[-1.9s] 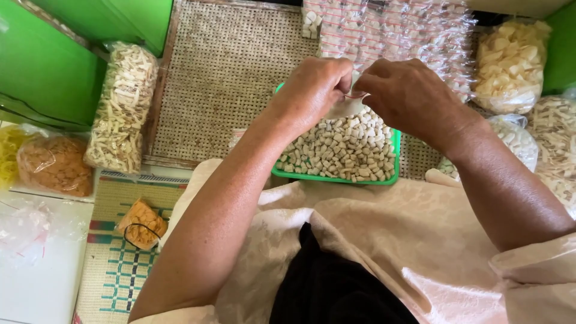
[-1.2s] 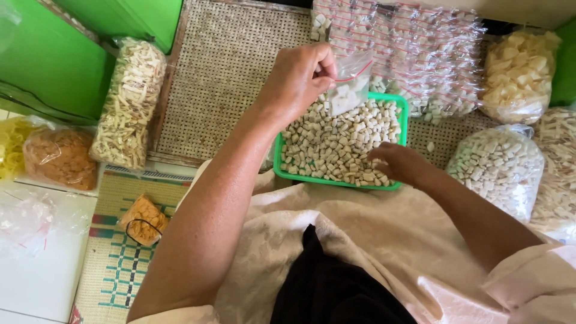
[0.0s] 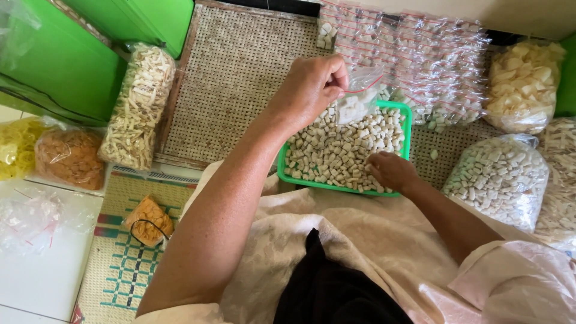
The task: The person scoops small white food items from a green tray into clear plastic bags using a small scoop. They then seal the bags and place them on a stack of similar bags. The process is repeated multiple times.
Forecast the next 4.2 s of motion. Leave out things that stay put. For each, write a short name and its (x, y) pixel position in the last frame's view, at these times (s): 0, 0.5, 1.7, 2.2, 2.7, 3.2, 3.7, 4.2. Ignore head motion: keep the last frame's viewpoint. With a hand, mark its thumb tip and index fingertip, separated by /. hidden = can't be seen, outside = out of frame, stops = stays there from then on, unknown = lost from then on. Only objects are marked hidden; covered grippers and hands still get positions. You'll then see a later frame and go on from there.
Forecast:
small clear zip bag: (359, 99) (356, 104) (372, 90) (360, 88) (357, 89) (353, 93) (357, 98) (352, 109)
right hand: (369, 166)/(368, 163) (386, 88)/(384, 75) (370, 87)/(370, 80) (392, 87)/(389, 86) (377, 151)/(376, 145) (379, 147)/(382, 140) (391, 72)/(395, 52) (361, 91)/(356, 83)

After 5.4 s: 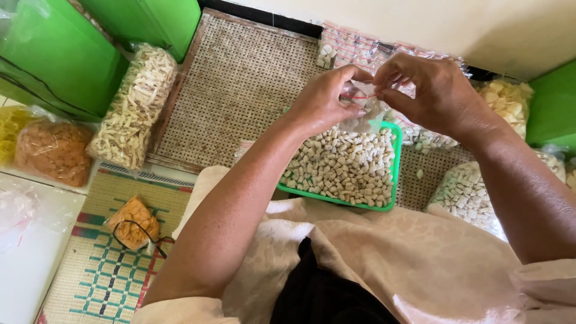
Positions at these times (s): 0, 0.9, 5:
small clear zip bag: (364, 110) (341, 97) hidden
left hand: (362, 109)/(369, 84) (340, 75)/(336, 82) (262, 165)/(258, 156)
right hand: (376, 94)/(380, 83) (352, 86)/(350, 79) (474, 172)/(468, 172)

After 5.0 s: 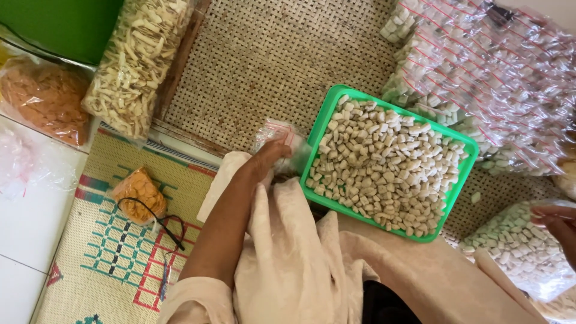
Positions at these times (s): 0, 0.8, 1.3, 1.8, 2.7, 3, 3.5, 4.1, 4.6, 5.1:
small clear zip bag: (284, 144) (397, 143) (515, 163) (521, 149) (492, 165) (487, 175) (460, 150) (433, 127) (426, 124) (420, 123)
left hand: (290, 155)/(287, 136) (394, 136)/(389, 133) (541, 168)/(542, 146) (519, 180)/(496, 145) (474, 187)/(472, 157) (464, 171)/(517, 168) (433, 148)/(455, 150) (396, 120)/(407, 111) (388, 125)/(397, 115) (375, 133)/(392, 109)
right hand: (544, 213)/(535, 208) (525, 195)/(527, 154) outside outside (523, 185)/(516, 169) (501, 168)/(493, 155) (482, 167)/(458, 148) (488, 143)/(482, 110) (400, 174)/(415, 139) (391, 194)/(372, 185)

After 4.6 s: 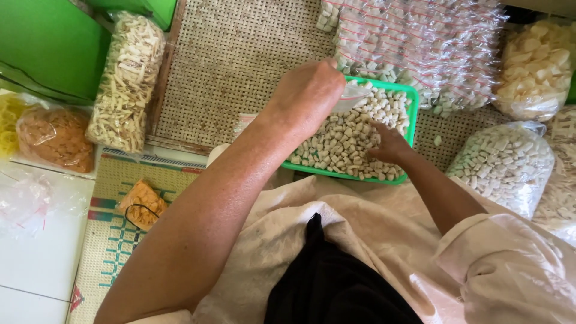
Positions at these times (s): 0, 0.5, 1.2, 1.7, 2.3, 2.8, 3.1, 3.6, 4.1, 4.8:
small white food piece: hidden hidden hidden hidden hidden (375, 66) (358, 86) (355, 95) (354, 103) (349, 100)
left hand: (324, 104)/(329, 94) (317, 113)/(324, 91) (305, 111)/(322, 100) (319, 92)/(331, 97) (324, 87)/(333, 95) (330, 86)/(331, 98) (330, 84)/(333, 96) (336, 94)/(333, 103) (342, 79)/(342, 92) (351, 81)/(345, 92)
right hand: (367, 152)/(372, 122) (361, 170)/(345, 167) (388, 125)/(377, 120) (366, 146)/(362, 133) (364, 148)/(360, 140) (377, 73)/(373, 54) (364, 92)/(362, 79) (367, 84)/(360, 83) (362, 106)/(362, 95) (358, 106)/(356, 95)

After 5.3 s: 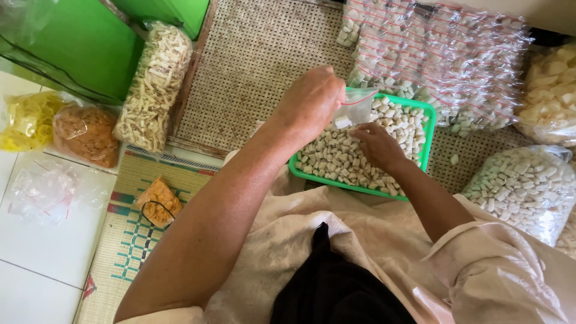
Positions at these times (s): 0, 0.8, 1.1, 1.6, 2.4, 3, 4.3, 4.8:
small clear zip bag: (355, 108) (351, 110) (345, 109) (342, 111) (369, 116) (377, 121) (371, 107) (368, 110)
small white food piece: hidden hidden hidden hidden (396, 78) hidden hidden (366, 120)
left hand: (334, 100)/(338, 112) (331, 101)/(337, 109) (324, 102)/(327, 113) (320, 105)/(322, 116) (350, 102)/(350, 110) (369, 116)/(367, 114) (352, 106)/(353, 108) (348, 104)/(351, 112)
right hand: (362, 145)/(352, 136) (367, 135)/(359, 132) (400, 115)/(393, 106) (377, 123)/(376, 115) (408, 83)/(403, 70) (402, 109)/(388, 111) (426, 74)/(410, 76) (401, 153)/(395, 145)

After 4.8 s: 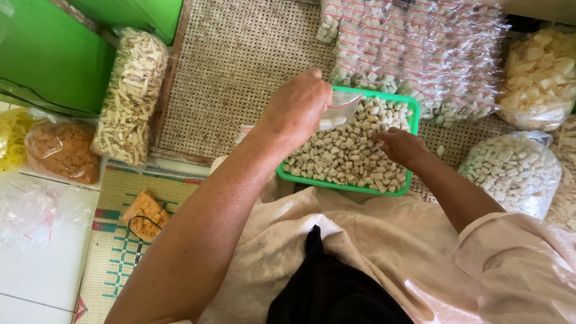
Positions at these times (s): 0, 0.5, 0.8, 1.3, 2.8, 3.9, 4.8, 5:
small clear zip bag: (339, 110) (340, 112) (340, 113) (349, 117) (344, 100) (349, 104) (351, 116) (353, 117)
left hand: (319, 105)/(323, 113) (322, 106)/(326, 111) (322, 106)/(326, 111) (336, 109)/(335, 106) (327, 94)/(326, 105) (331, 99)/(330, 108) (340, 109)/(340, 105) (340, 111)/(339, 114)
right hand: (382, 148)/(376, 139) (365, 153)/(362, 141) (360, 141)/(360, 136) (364, 95)/(361, 87) (360, 143)/(352, 137) (384, 74)/(392, 64) (367, 113)/(347, 107) (374, 107)/(356, 102)

